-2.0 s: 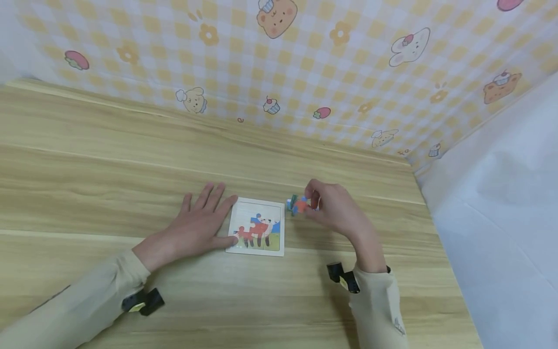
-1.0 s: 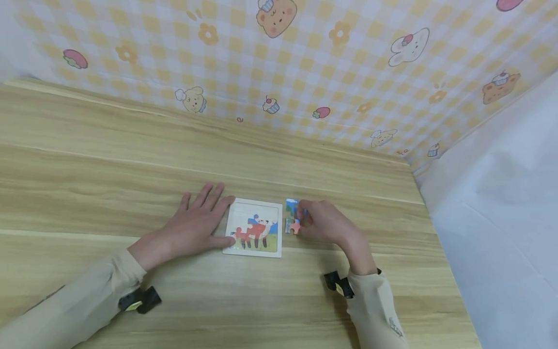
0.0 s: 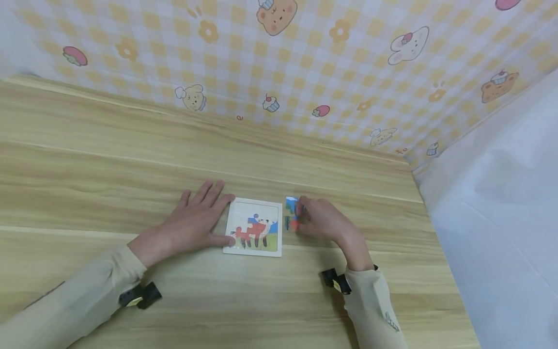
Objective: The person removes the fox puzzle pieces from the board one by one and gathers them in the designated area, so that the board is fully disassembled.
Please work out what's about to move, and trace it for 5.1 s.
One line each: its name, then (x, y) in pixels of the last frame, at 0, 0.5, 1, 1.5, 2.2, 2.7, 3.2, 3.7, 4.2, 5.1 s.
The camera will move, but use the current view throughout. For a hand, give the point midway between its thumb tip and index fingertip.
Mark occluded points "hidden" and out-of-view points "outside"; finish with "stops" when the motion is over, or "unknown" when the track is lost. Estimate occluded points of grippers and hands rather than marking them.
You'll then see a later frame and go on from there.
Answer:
puzzle piece with red fox body: (255, 227) (255, 227) (255, 226) (256, 225) (255, 224) (254, 224) (258, 222) (282, 213) (307, 209) (311, 227)
right hand: (294, 223) (270, 225) (251, 228) (252, 228) (251, 226) (253, 229) (258, 227) (282, 214) (308, 213) (313, 230)

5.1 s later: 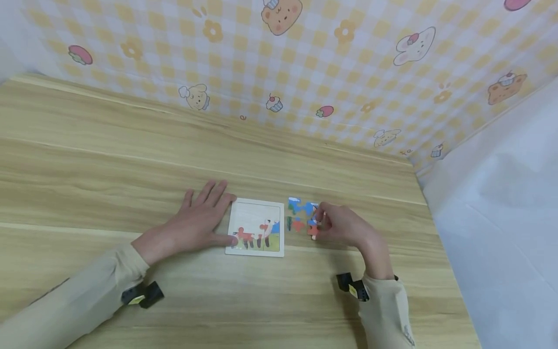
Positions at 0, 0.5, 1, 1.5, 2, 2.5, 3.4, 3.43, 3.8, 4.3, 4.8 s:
right hand: (316, 231) (313, 232) (313, 231) (313, 228) (291, 229) (273, 233) (274, 231) (274, 231) (274, 231) (274, 232) (280, 227)

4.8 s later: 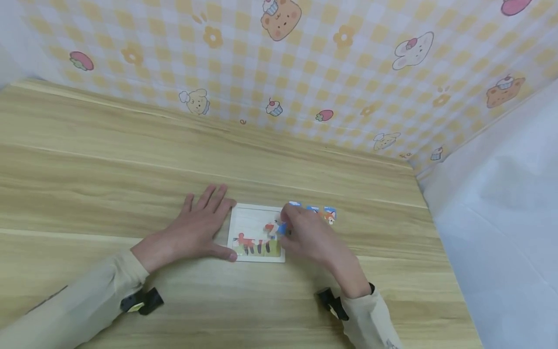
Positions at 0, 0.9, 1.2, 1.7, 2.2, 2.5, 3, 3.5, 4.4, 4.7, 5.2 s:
square wooden puzzle board: (257, 233) (257, 233) (257, 233) (257, 233) (257, 233) (257, 233) (256, 237) (255, 247) (254, 252) stops
puzzle piece with white fox chin and blue sky: (277, 228) (327, 222) (335, 228) (332, 233) stops
corner puzzle piece with grass and red tail: (242, 244) (242, 244) (242, 244) (242, 244) (242, 244) (242, 244) (242, 244) (242, 244) (235, 265) (234, 269) (233, 272)
right hand: (280, 231) (332, 228) (339, 234) (335, 237) (334, 237) (334, 238) (335, 233) (292, 244) (240, 268) (239, 268) (236, 271)

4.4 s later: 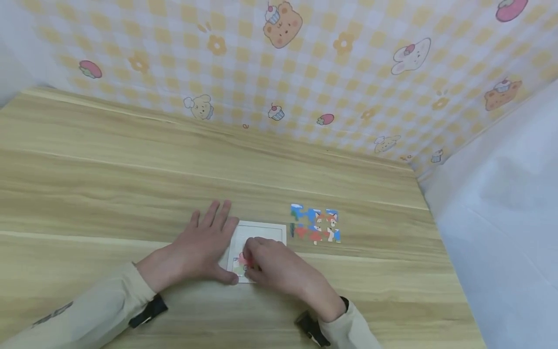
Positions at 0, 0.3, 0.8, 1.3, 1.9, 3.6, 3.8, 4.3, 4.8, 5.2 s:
corner puzzle piece with grass and red tail: (242, 264) (241, 266) (240, 268) (242, 267) (301, 246) stops
right hand: (244, 269) (243, 268) (240, 272) (244, 269) (302, 254) (299, 256) (299, 256) (298, 255) (297, 255) (280, 265)

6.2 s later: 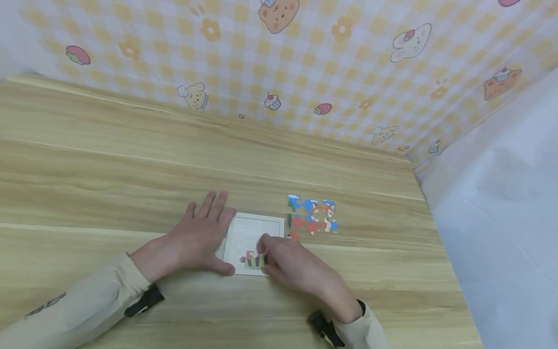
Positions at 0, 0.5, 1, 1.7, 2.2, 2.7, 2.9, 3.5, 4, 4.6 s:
puzzle piece with fox legs: (255, 260) (255, 260) (254, 261) (254, 260) (266, 248) (306, 231) (318, 235) (318, 243) (314, 243) (313, 241)
right hand: (258, 262) (258, 263) (259, 265) (261, 262) (272, 249) (313, 235) (324, 239) (325, 245) (322, 246) (320, 246)

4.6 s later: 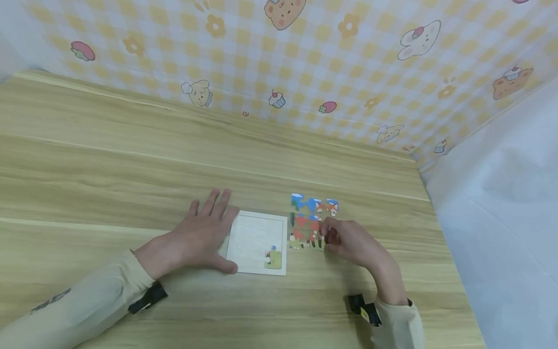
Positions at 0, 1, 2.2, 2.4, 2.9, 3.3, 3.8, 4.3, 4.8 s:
corner puzzle piece with grass and blue tab: (274, 260) (274, 260) (274, 260) (274, 260) (274, 260) (274, 258) (274, 259) (273, 258) (307, 244)
right hand: (323, 245) (323, 244) (319, 239) (306, 244) (274, 259) (269, 263) (270, 262) (272, 261) (303, 249)

